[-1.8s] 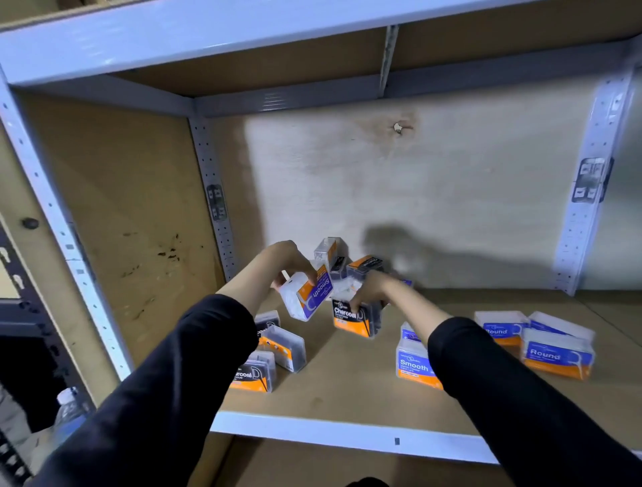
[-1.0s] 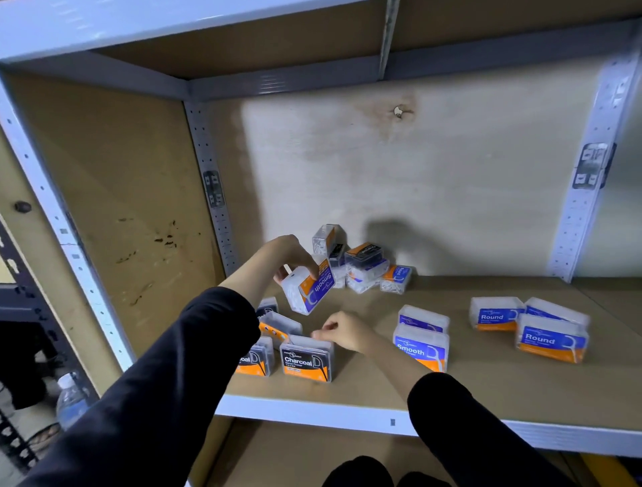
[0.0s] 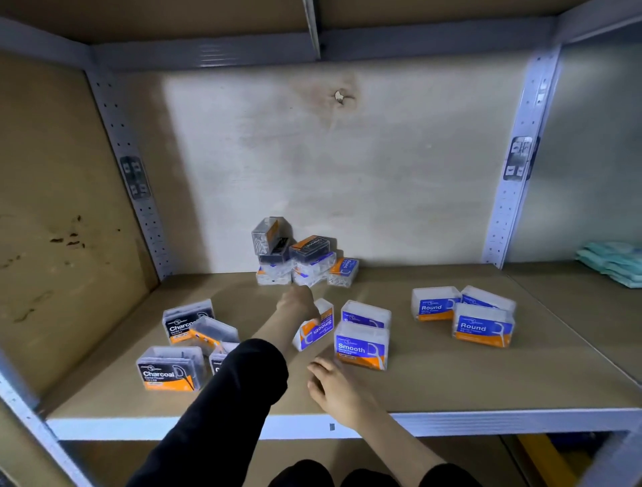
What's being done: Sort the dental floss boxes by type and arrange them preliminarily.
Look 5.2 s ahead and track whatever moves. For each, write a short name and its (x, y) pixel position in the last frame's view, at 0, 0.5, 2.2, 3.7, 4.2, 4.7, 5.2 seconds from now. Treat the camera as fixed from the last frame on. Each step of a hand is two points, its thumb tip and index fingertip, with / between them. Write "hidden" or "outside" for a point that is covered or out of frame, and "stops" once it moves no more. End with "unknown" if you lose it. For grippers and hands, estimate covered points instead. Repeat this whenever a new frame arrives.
black Charcoal floss box: (311, 248) (311, 248) (315, 247) (318, 248) (318, 250) (328, 259) (342, 275)
blue Round floss box: (343, 271) (343, 271) (342, 271) (353, 272) (366, 266) (416, 292) (462, 347)
left hand: (321, 320)/(307, 300) (319, 319)/(306, 301) (305, 237)/(308, 234) (318, 249)/(307, 232) (319, 255)/(311, 238) (331, 265)/(318, 241) (344, 281)/(332, 251)
right hand: (307, 374)/(308, 357) (307, 394)/(307, 411) (336, 269)/(350, 270) (362, 268)/(365, 255) (372, 266)/(379, 258) (417, 295)/(427, 290) (462, 350)/(471, 338)

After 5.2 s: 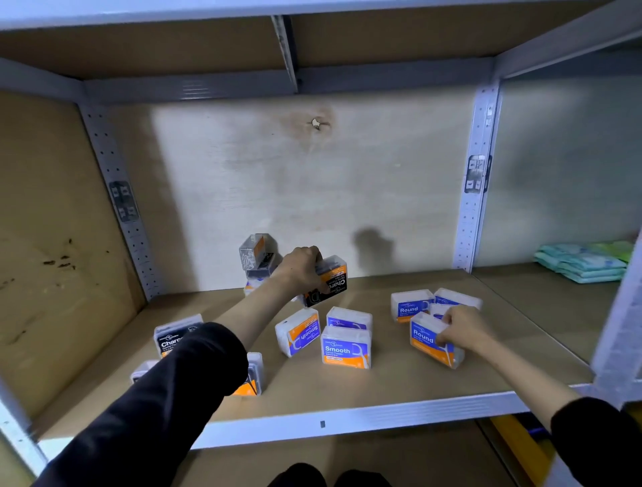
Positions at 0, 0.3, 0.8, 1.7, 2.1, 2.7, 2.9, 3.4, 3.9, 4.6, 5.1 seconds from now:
black Charcoal floss box: (325, 281) (323, 283) (299, 283) (241, 304) (243, 320) (243, 328) (242, 328) (236, 329) stops
left hand: (328, 287)/(316, 261) (326, 289)/(314, 263) (301, 288)/(290, 262) (241, 307)/(230, 287) (237, 328)/(227, 306) (235, 331)/(228, 315) (237, 332)/(230, 312) (244, 320)/(238, 303) (240, 294)/(237, 280) (242, 246)/(238, 244) (263, 243)/(246, 251)
right hand: (436, 344)/(443, 333) (438, 346)/(450, 333) (345, 335)/(342, 323) (269, 388)/(276, 363) (265, 386)/(274, 362) (275, 386)/(274, 361) (276, 388)/(275, 362) (269, 388)/(274, 366) (280, 335)/(282, 338) (305, 276)/(303, 271) (288, 283)/(295, 270)

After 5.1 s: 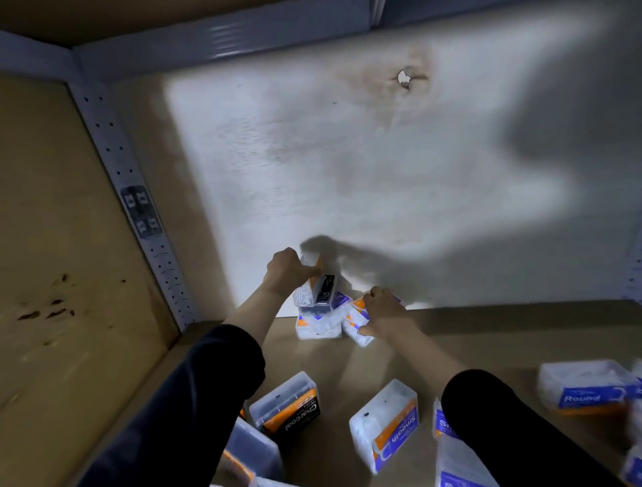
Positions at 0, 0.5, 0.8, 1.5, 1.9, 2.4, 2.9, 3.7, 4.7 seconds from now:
blue Round floss box: (307, 284) (312, 279) (312, 278) (313, 283) (316, 279) (315, 279) (315, 278) (315, 297) (344, 321)
purple Smooth floss box: (363, 310) (369, 304) (369, 303) (366, 302) (373, 307) (377, 304) (378, 304) (401, 310) (455, 389)
left hand: (321, 268)/(298, 279) (326, 262)/(292, 258) (296, 253)/(293, 273) (306, 280)/(321, 262) (314, 277)/(321, 260) (317, 277)/(327, 253) (318, 277)/(326, 254) (320, 301)/(318, 282) (362, 323)/(355, 294)
right hand: (358, 323)/(365, 301) (366, 329)/(355, 299) (364, 328)/(356, 301) (380, 322)/(367, 295) (374, 325)/(372, 302) (377, 304)/(388, 298) (385, 307)/(392, 292) (404, 313)/(411, 289) (475, 357)/(467, 344)

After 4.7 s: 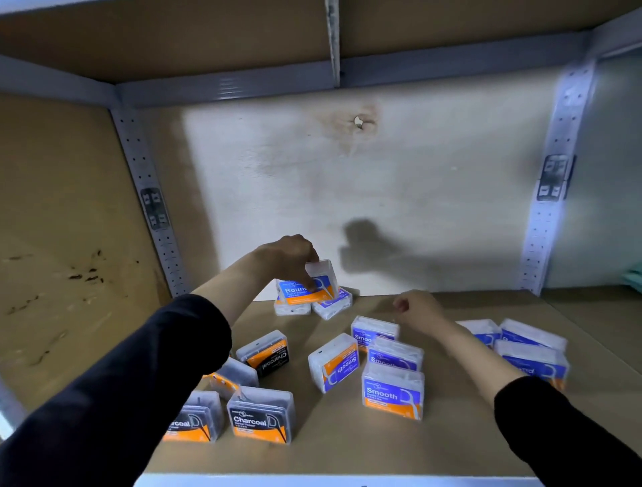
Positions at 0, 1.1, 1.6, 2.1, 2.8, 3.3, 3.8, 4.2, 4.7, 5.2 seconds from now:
blue Round floss box: (307, 284) (438, 327) (467, 351) (462, 358) (463, 363) (468, 350) stops
left hand: (318, 284)/(316, 268) (457, 325)/(435, 298) (482, 347)/(465, 319) (480, 353)/(465, 324) (476, 353)/(467, 325) (431, 339)/(429, 323) (390, 339)/(386, 325) (335, 335)/(333, 321) (288, 293)/(290, 285) (288, 264)/(299, 263)
right hand: (398, 315)/(395, 309) (444, 396)/(445, 375) (445, 397)/(446, 377) (445, 417)/(447, 434) (436, 407)/(444, 375) (436, 406)/(442, 381) (447, 411)/(450, 412) (427, 368)/(431, 371) (376, 318)/(374, 324) (340, 298)/(339, 292)

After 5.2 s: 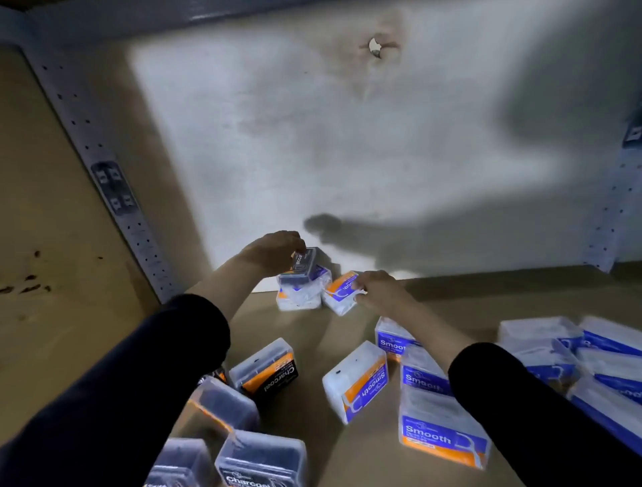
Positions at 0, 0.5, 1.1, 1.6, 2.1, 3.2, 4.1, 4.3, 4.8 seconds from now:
black Charcoal floss box: (299, 266) (296, 272) (296, 273) (295, 277) (306, 258) (305, 262) (308, 328) (309, 336) (310, 343)
purple Smooth floss box: (344, 292) (342, 294) (348, 296) (356, 297) (362, 290) (371, 268) (426, 424) (417, 458) outside
left hand: (288, 252)/(303, 249) (295, 251)/(320, 251) (279, 278)/(305, 253) (295, 285)/(298, 266) (303, 276)/(303, 235) (297, 266)/(295, 246) (305, 335)/(298, 290) (306, 345)/(299, 294) (309, 350)/(301, 297)
right hand: (358, 291)/(355, 281) (342, 298)/(340, 283) (341, 299)/(352, 282) (351, 293)/(354, 276) (358, 290)/(365, 273) (372, 268)/(373, 250) (418, 414)/(417, 360) (411, 445)/(406, 392) (394, 471)/(398, 423)

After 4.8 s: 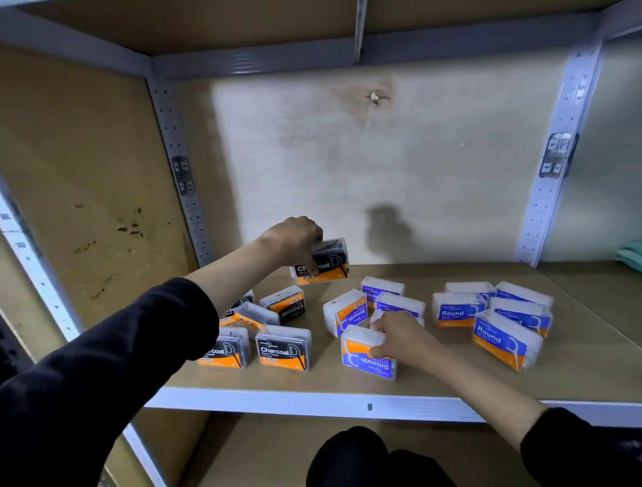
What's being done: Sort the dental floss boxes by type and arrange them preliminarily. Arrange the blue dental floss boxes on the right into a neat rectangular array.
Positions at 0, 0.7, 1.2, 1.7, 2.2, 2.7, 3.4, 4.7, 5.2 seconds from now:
black Charcoal floss box: (321, 262) (295, 263) (242, 272) (174, 316) (187, 336) (187, 336) (179, 332) stops
left hand: (320, 267)/(316, 242) (292, 269)/(288, 242) (239, 282)/(232, 256) (160, 318)/(156, 302) (172, 337)/(173, 322) (176, 338)/(173, 319) (226, 282)/(229, 271) (288, 257)/(297, 254) (286, 272)/(299, 266)
right hand: (364, 347)/(369, 328) (311, 358)/(309, 338) (314, 364)/(322, 399) (304, 361)/(307, 342) unknown

